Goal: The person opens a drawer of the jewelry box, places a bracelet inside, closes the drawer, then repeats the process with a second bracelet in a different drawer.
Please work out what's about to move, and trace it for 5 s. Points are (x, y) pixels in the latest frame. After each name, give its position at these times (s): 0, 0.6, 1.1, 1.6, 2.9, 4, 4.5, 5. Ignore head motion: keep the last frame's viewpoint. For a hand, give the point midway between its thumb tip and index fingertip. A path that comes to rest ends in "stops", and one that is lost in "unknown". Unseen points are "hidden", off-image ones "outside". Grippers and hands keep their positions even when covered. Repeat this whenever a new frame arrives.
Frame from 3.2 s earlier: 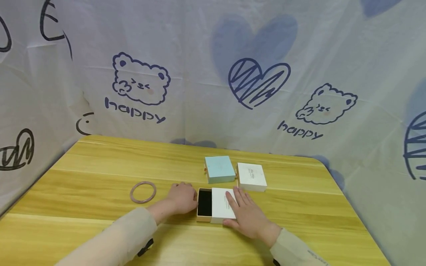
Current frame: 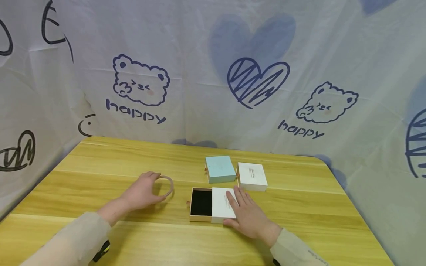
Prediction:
pale pink bangle bracelet: (162, 188) (178, 191) (197, 196) (200, 201) (203, 203) (208, 203) (208, 203) hidden
left hand: (164, 183) (180, 188) (198, 193) (202, 198) (206, 197) (198, 207) (204, 208) unknown

